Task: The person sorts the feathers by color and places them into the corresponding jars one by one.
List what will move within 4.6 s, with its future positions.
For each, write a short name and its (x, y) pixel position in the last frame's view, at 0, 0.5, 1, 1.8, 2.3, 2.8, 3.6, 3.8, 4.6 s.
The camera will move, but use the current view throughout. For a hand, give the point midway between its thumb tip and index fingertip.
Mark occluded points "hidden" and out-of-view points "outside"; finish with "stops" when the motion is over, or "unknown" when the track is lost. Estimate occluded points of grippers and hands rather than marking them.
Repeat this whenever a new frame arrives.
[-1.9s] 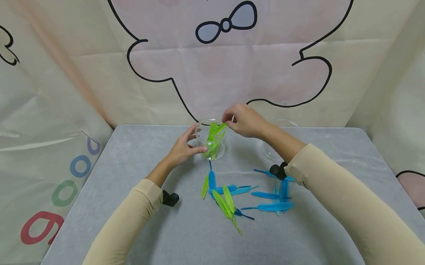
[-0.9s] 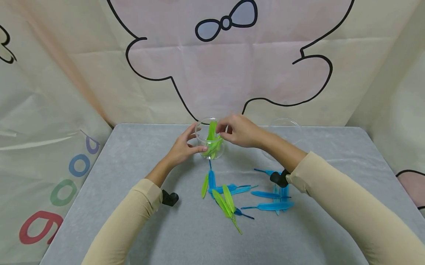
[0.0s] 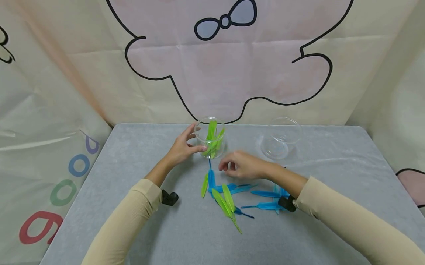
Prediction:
green feather: (228, 198) (228, 198) (228, 198) (228, 198) (227, 199) (228, 200) (228, 186) (226, 179) (228, 147)
right hand: (225, 173) (227, 187) (226, 191) (226, 190) (225, 189) (226, 188) (230, 173) (232, 168) (239, 136)

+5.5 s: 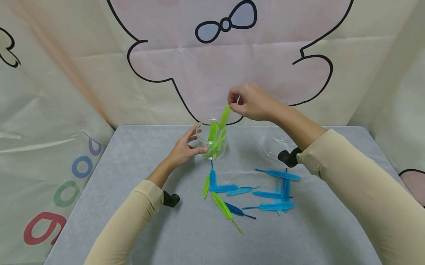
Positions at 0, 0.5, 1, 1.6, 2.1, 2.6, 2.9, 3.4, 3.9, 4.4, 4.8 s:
green feather: (224, 120) (219, 123) (214, 134) (213, 138) hidden hidden hidden hidden hidden hidden hidden
right hand: (234, 106) (228, 109) (222, 122) (221, 129) (216, 152) (213, 180) (212, 188) (212, 195) (212, 195) (212, 193) (213, 187)

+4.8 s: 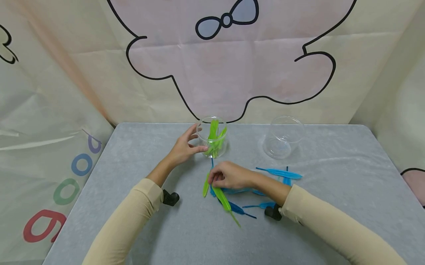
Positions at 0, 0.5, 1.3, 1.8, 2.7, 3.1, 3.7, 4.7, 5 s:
long green feather: (223, 200) (221, 183) (222, 157) (221, 140) (219, 108) (217, 112) (213, 134) (210, 137) (210, 137)
right hand: (214, 186) (215, 170) (218, 143) (217, 124) (219, 90) (217, 96) (212, 121) (211, 153) (208, 169)

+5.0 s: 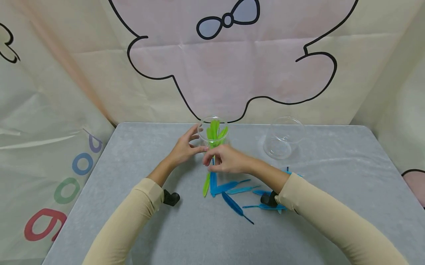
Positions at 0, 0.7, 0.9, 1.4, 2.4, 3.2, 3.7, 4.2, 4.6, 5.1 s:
small green feather: (207, 185) (207, 185) (206, 185) (207, 187) (205, 186) (203, 153) (207, 128) (209, 123) (209, 125) (213, 131)
right hand: (209, 169) (206, 186) (206, 188) (206, 191) (205, 186) (203, 154) (207, 128) (210, 120) (210, 123) (215, 126)

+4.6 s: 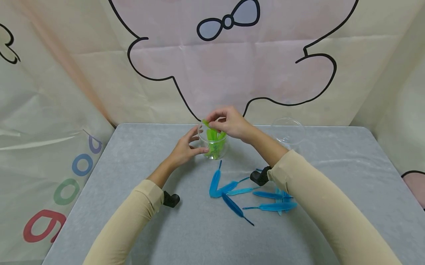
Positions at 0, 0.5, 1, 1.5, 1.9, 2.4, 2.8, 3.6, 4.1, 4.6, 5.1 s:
small green feather: (209, 126) (213, 132) (214, 136) hidden hidden hidden hidden hidden hidden hidden hidden
left hand: (208, 136) (208, 136) (208, 137) (208, 137) (208, 137) (207, 137) (207, 137) (205, 140) (207, 156) (220, 169) (224, 172)
right hand: (210, 124) (215, 127) (219, 129) (232, 125) (258, 110) (295, 121) (296, 133) (291, 136) stops

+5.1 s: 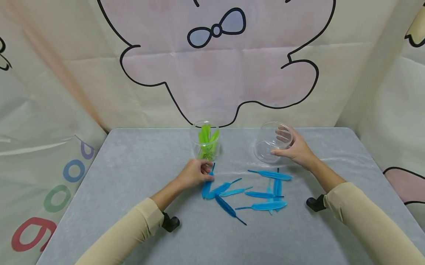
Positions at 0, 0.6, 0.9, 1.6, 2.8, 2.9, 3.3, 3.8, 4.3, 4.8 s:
blue feather: (208, 185) (207, 185) (208, 184) (207, 184) (207, 184) (207, 183) (214, 176) (234, 161) (249, 144) (259, 131)
left hand: (217, 174) (216, 173) (216, 172) (215, 175) (216, 176) (216, 176) (223, 168) (241, 152) (255, 134) (262, 121)

